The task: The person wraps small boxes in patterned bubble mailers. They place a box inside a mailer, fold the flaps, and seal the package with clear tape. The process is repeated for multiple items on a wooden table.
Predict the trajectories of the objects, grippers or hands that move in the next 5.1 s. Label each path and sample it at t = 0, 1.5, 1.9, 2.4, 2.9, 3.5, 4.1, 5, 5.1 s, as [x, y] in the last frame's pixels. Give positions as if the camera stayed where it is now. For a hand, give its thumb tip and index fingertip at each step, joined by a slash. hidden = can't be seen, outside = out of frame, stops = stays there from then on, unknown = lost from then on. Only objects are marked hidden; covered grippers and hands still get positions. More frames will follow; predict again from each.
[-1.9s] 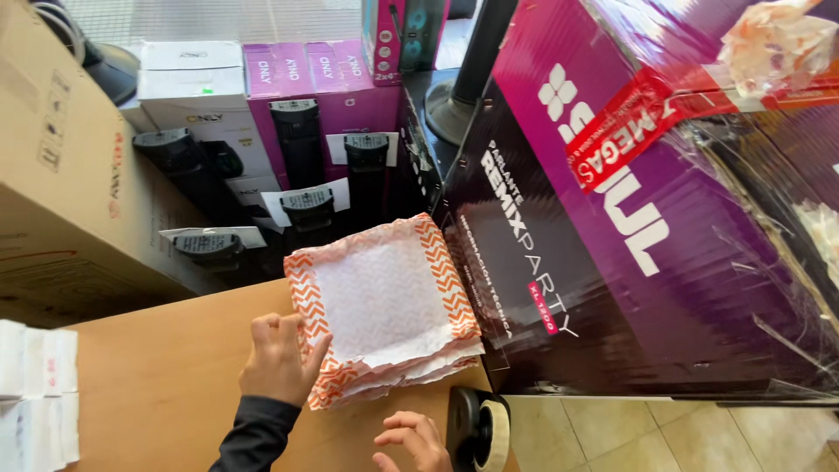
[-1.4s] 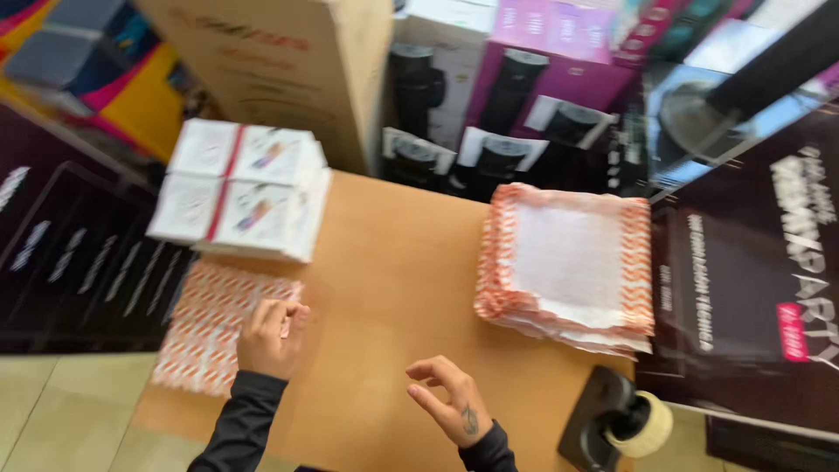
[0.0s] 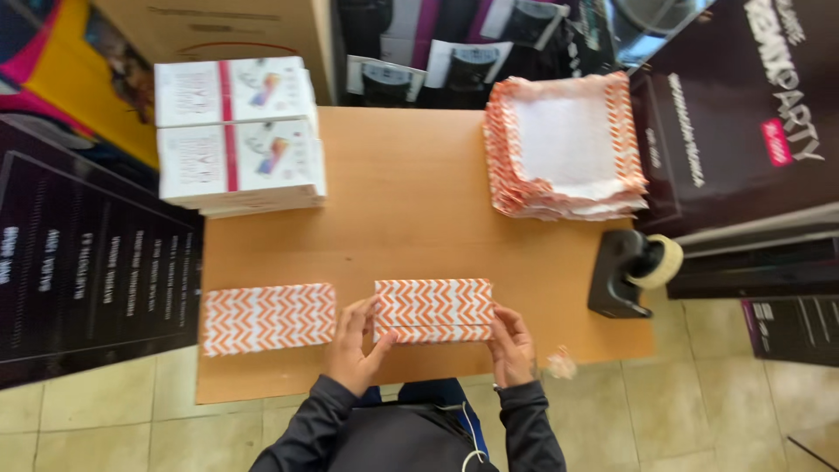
small box wrapped in orange chevron paper: [434, 311] [574, 326] [568, 318] [563, 311] [561, 336] [567, 346] [517, 317] [511, 315] [501, 315]
left hand: [389, 331]/[378, 299] [530, 320]/[522, 320] [537, 325]/[530, 321] [551, 332]/[546, 330] [514, 318]/[509, 317] [510, 300]/[506, 304] [499, 288]/[491, 282] [516, 334]/[509, 311] [502, 338]/[493, 309]
right hand: [497, 323]/[498, 315] [564, 344]/[580, 331] [553, 333]/[572, 326] [546, 325]/[562, 314] [542, 335]/[560, 312] [549, 344]/[556, 328] [521, 296]/[539, 296] [565, 360]/[569, 364] [564, 367]/[581, 373]

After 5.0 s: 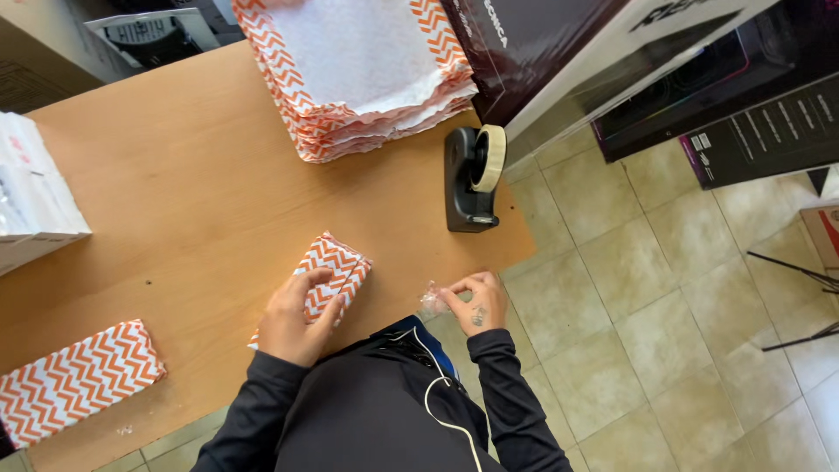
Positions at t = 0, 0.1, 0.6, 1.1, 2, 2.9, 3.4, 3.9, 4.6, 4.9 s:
small box wrapped in orange chevron paper: [319, 285] [322, 284] [325, 292] [293, 304] [298, 307] [307, 307] [309, 311] [296, 313] [284, 311] [285, 304]
left hand: [344, 298]/[332, 276] [342, 304]/[325, 276] [333, 340]/[284, 273] [301, 316]/[256, 281] [287, 345]/[265, 290] [287, 285]/[281, 289] [300, 281]/[287, 271] [293, 287]/[276, 279] [273, 288]/[270, 286] [295, 306]/[272, 281]
right hand: [440, 292]/[448, 293] [448, 296]/[467, 297] [375, 291]/[386, 287] [315, 288]/[302, 265] [310, 278]/[315, 269] [313, 285]/[319, 278] [322, 287]/[325, 278] [299, 284]/[300, 271] [285, 292]/[285, 282] [287, 284]/[288, 278]

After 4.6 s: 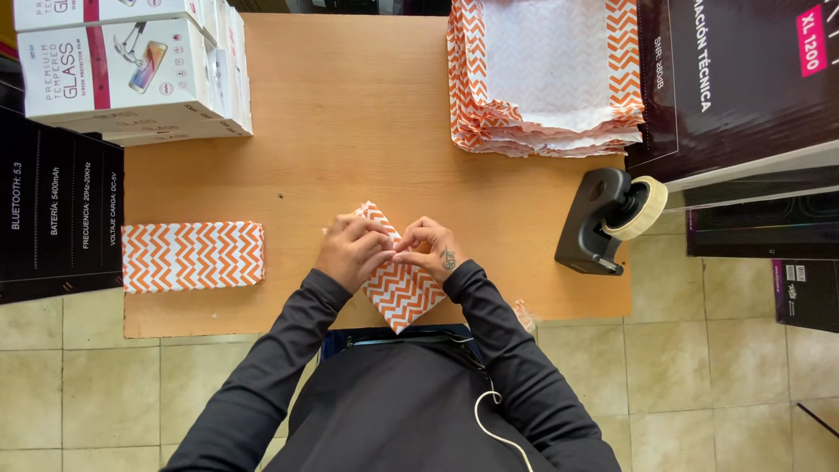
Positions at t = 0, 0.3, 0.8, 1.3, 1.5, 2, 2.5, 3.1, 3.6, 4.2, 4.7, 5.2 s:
small box wrapped in orange chevron paper: [391, 273] [389, 267] [387, 261] [390, 258] [399, 260] [383, 256] [391, 256] [396, 262] [395, 264] [407, 289] [398, 255] [438, 304]
left hand: [394, 249]/[391, 246] [399, 272]/[387, 241] [409, 275]/[388, 229] [412, 277]/[394, 224] [410, 301]/[409, 231] [389, 300]/[380, 251] [403, 279]/[383, 251] [420, 280]/[404, 279] [427, 284]/[414, 282] [438, 307]/[409, 301] [446, 322]/[426, 274] [457, 307]/[456, 274]
right hand: [394, 256]/[397, 247] [396, 250]/[397, 244] [411, 272]/[413, 268] [512, 316]/[533, 304] [514, 314]/[547, 317] [430, 297]/[441, 271] [420, 289]/[432, 249] [420, 299]/[443, 267] [423, 294]/[443, 273] [457, 282]/[444, 245] [443, 280]/[444, 276] [450, 283]/[452, 283]

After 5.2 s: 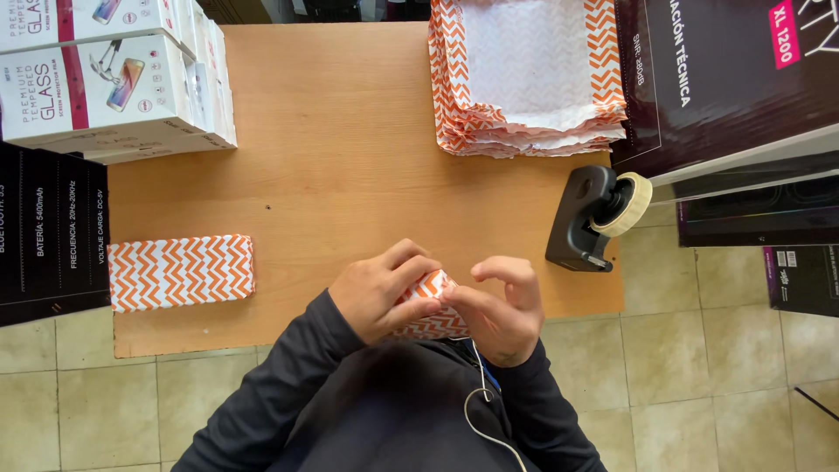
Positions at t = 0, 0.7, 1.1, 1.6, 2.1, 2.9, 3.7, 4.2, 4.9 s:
small box wrapped in orange chevron paper: [422, 307] [423, 328] [418, 330] [378, 287] [404, 280] [447, 257] [448, 257] [427, 275] [430, 283]
left hand: [443, 309]/[441, 276] [438, 307]/[447, 287] [427, 294]/[443, 280] [386, 294]/[379, 242] [412, 286]/[400, 236] [434, 281]/[422, 262] [437, 271]/[428, 271] [442, 272]/[425, 274] [445, 276]/[440, 278]
right hand: [431, 285]/[434, 285] [439, 307]/[445, 302] [477, 307]/[476, 303] [521, 289]/[528, 289] [508, 307]/[544, 302] [415, 282]/[462, 257] [420, 272]/[455, 263] [414, 293]/[452, 246] [414, 301]/[458, 255]

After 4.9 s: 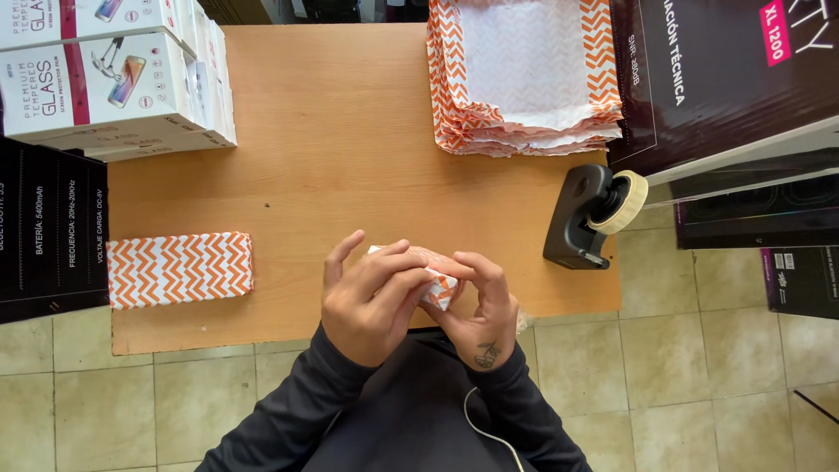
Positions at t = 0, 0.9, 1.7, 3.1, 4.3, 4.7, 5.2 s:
small box wrapped in orange chevron paper: [425, 278] [424, 286] [417, 293] [403, 322] [389, 344] [384, 352] [383, 343]
left hand: [440, 270]/[435, 272] [423, 285]/[418, 284] [441, 307]/[425, 257] [422, 343]/[438, 233] [426, 316]/[435, 232] [415, 309]/[435, 234] [423, 306]/[431, 227]
right hand: [409, 297]/[453, 252] [404, 308]/[444, 245] [429, 300]/[453, 235] [427, 323]/[435, 322] [432, 318]/[447, 313] [441, 326]/[446, 318] [429, 309]/[428, 305]

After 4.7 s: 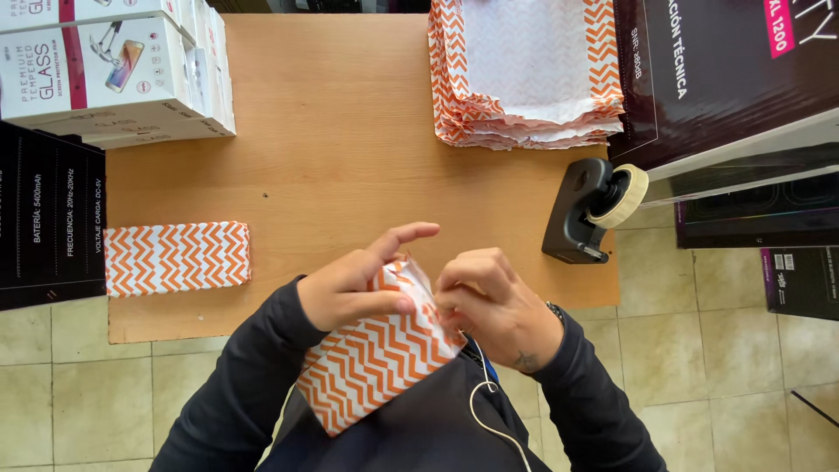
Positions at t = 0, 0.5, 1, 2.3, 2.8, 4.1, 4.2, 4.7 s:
small box wrapped in orange chevron paper: [380, 346] [379, 337] [377, 351] [382, 333] [379, 333] [382, 361] [382, 360] [402, 333]
left hand: [412, 303]/[433, 229] [420, 300]/[429, 221] [425, 311]/[447, 231] [429, 290]/[442, 221] [426, 290]/[442, 218] [407, 330]/[456, 240] [406, 330]/[455, 243] [419, 357]/[425, 277]
right hand: [437, 320]/[443, 312] [425, 303]/[424, 299] [430, 314]/[440, 316] [432, 296]/[434, 296] [440, 306]/[437, 300] [497, 307]/[491, 310] [498, 302]/[491, 306] [517, 303]/[505, 305]

